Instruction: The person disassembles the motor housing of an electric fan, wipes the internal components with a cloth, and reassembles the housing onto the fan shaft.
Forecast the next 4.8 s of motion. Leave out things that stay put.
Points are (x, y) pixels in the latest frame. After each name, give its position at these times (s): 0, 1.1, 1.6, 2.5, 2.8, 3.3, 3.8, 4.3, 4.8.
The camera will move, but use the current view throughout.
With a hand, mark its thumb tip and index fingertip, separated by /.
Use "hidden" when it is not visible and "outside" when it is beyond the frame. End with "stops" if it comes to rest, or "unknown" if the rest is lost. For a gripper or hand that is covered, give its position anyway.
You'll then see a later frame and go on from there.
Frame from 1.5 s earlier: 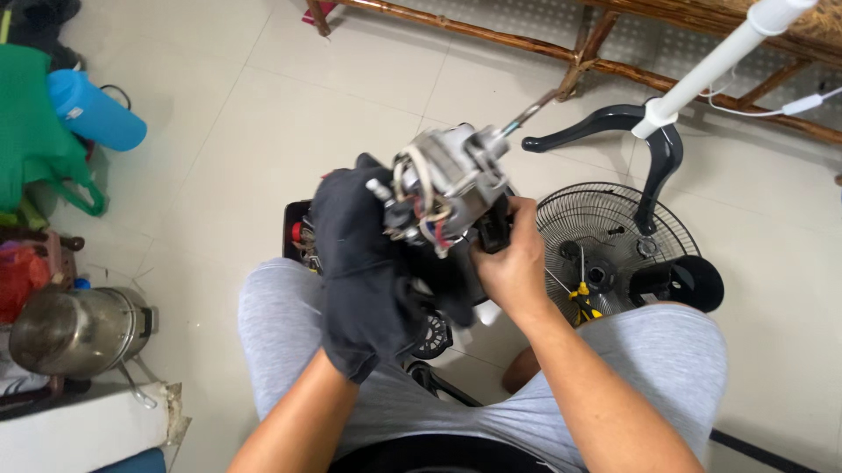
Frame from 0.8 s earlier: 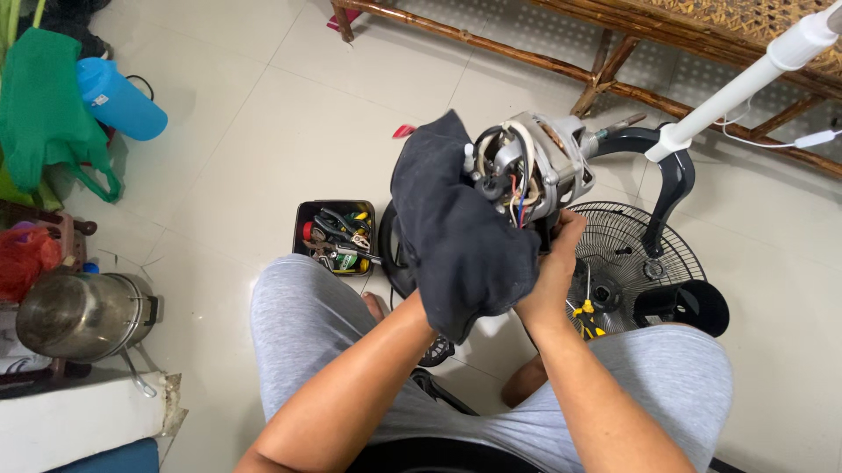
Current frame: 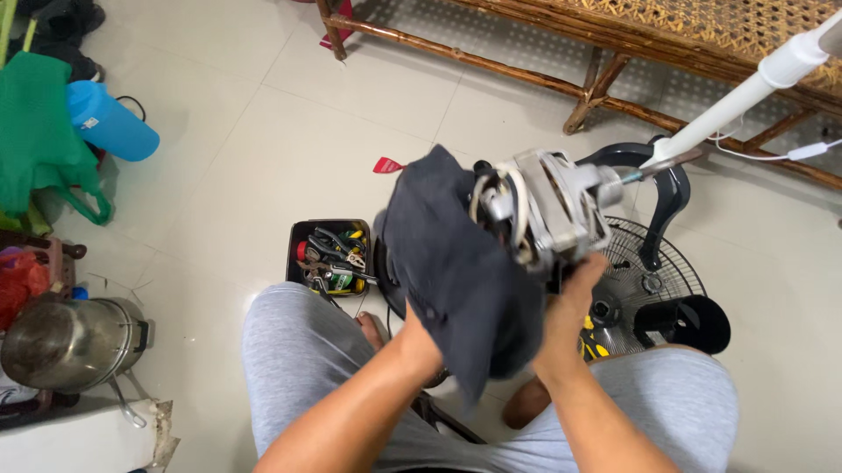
fan motor with black neck bracket: (546, 217) (545, 191) (550, 190) (592, 171) (576, 171) (573, 141) (555, 164) (607, 161) (628, 158)
dark grey cloth: (460, 269) (425, 261) (421, 307) stops
left hand: (493, 277)/(497, 259) (434, 246)/(436, 226) (522, 205)/(507, 148) (442, 179)/(448, 191) (477, 172)/(479, 176) (467, 139)/(470, 168) (467, 236)/(465, 246) (478, 188)/(478, 154) (476, 182)/(484, 163)
right hand: (548, 262)/(572, 248) (516, 255)/(554, 231) (506, 262)/(546, 230) (525, 251)/(556, 217) (521, 266)/(545, 229) (517, 252)/(538, 205) (526, 267)/(522, 217) (550, 263)/(558, 207) (550, 257)/(563, 197)

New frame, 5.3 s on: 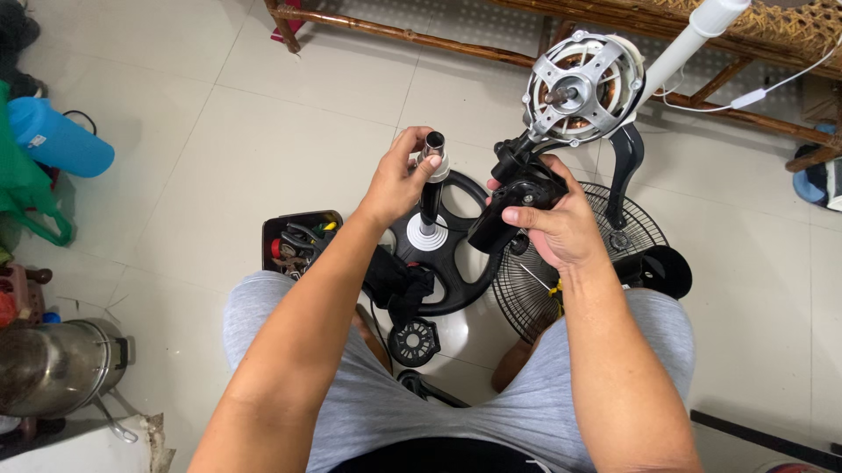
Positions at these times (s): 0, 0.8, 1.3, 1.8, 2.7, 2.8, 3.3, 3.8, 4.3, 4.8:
fan motor with black neck bracket: (572, 114) (571, 115) (570, 118) (567, 119) (564, 118) (563, 118) (562, 116) (579, 61) (545, 106) (482, 143)
left hand: (439, 157)/(435, 137) (436, 162)/(438, 135) (439, 157)/(437, 136) (441, 160)/(433, 138) (445, 168)/(432, 142) (444, 168)/(435, 142) (444, 169)/(442, 141) (434, 183)/(426, 143) (471, 224)/(442, 176) (471, 194)/(430, 135)
right hand: (505, 214)/(513, 160) (501, 220)/(511, 165) (501, 219)/(510, 167) (499, 221)/(508, 169) (495, 222)/(506, 170) (495, 221)/(507, 170) (493, 217)/(503, 166) (493, 162)/(515, 119) (480, 220)/(488, 160) (465, 246)/(472, 196)

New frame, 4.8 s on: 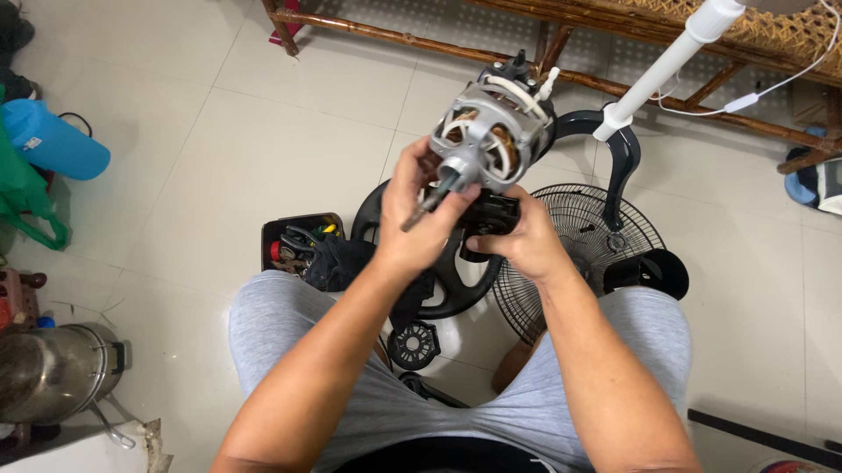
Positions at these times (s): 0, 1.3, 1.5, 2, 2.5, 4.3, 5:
fan motor with black neck bracket: (489, 145) (370, 221) (358, 221) (334, 208) (346, 211) (492, 64) (488, 78)
left hand: (480, 194)/(440, 136) (295, 201)/(348, 183) (295, 205)/(351, 188) (262, 193)/(325, 156) (270, 197)/(324, 161) (381, 38)/(388, 15) outside/(301, 21)
right hand: (471, 246)/(478, 196) (438, 233)/(421, 202) (428, 222)/(413, 198) (421, 217)/(404, 172) (433, 228)/(415, 183) (477, 102)/(460, 71) (472, 116)/(456, 87)

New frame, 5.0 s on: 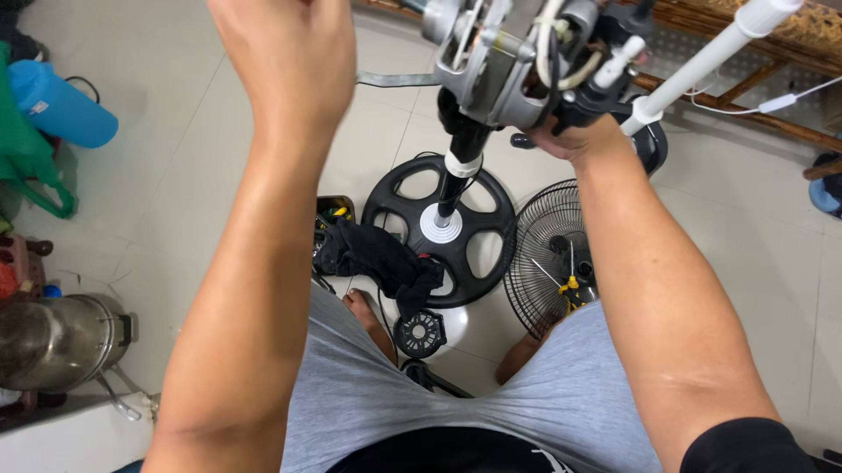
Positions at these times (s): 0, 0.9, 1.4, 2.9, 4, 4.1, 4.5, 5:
fan motor with black neck bracket: (513, 63) (490, 52) (491, 51) (485, 41) (490, 40) (508, 41) (514, 53) (489, 51)
left hand: outside (464, 169)/(431, 133) (462, 160)/(450, 125) (468, 166)/(448, 128) (494, 144)/(458, 108) (488, 158)/(472, 92) (486, 173)/(447, 94) (442, 146)/(452, 96)
right hand: (493, 105)/(477, 72) (481, 155)/(476, 148) (495, 147)/(492, 115) (452, 186)/(460, 187) (484, 198)/(491, 186) (490, 205)/(497, 192) (412, 229)/(408, 213) (501, 169)/(502, 131)

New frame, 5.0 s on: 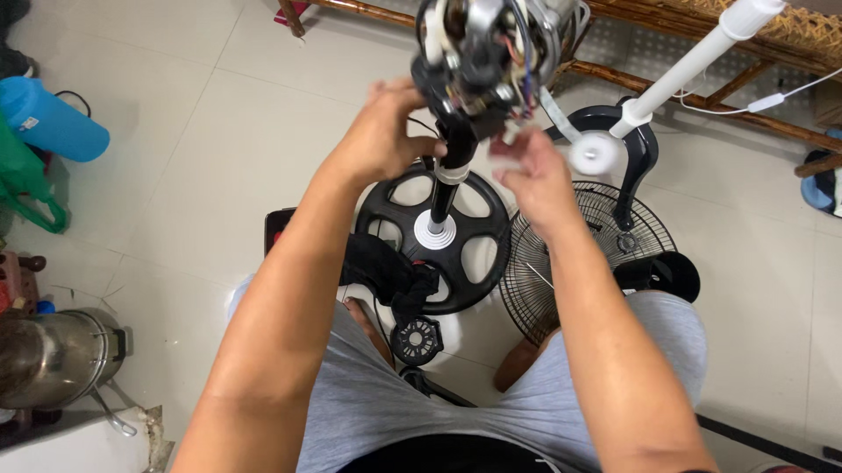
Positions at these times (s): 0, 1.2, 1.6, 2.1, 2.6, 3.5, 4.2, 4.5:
fan motor with black neck bracket: (484, 63) (495, 60) (490, 58) (478, 58) (471, 52) (479, 57) stops
left hand: (440, 154)/(449, 106) (478, 172)/(439, 108) (472, 172)/(449, 117) (469, 171)/(451, 131) (469, 167)/(450, 138) (469, 172)/(451, 138) (454, 208)/(432, 160) (471, 169)/(422, 111)
right hand: (497, 176)/(498, 139) (474, 159)/(496, 99) (457, 159)/(481, 103) (460, 157)/(480, 103) (481, 153)/(477, 104) (491, 123)/(498, 112) (472, 117)/(469, 113) (477, 117)/(465, 111)

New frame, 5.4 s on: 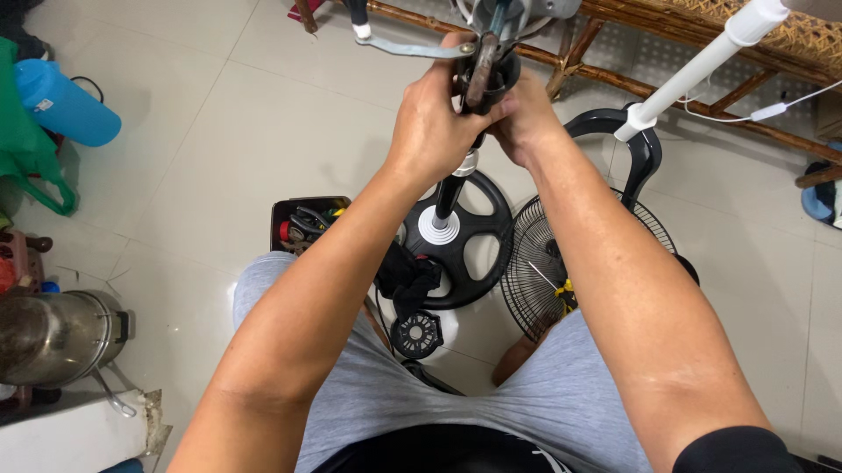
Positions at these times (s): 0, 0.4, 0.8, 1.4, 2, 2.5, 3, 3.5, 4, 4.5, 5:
fan motor with black neck bracket: (507, 26) (505, 49) (504, 52) (479, 61) (497, 59) (502, 59) stops
left hand: (514, 108)/(473, 62) (513, 134)/(469, 85) (505, 143)/(465, 93) (481, 158)/(445, 130) (486, 164)/(450, 131) (485, 166)/(447, 133) (483, 167)/(448, 133) (482, 166)/(449, 137) stops
right hand: (488, 66)/(473, 74) (479, 103)/(470, 102) (472, 118)/(462, 110) (479, 116)/(463, 121) (480, 116)/(458, 123) (472, 124)/(459, 130) (481, 115)/(462, 122) (484, 115)/(466, 122) (470, 113)/(461, 123) (484, 111)/(465, 120) (487, 113)/(470, 120)

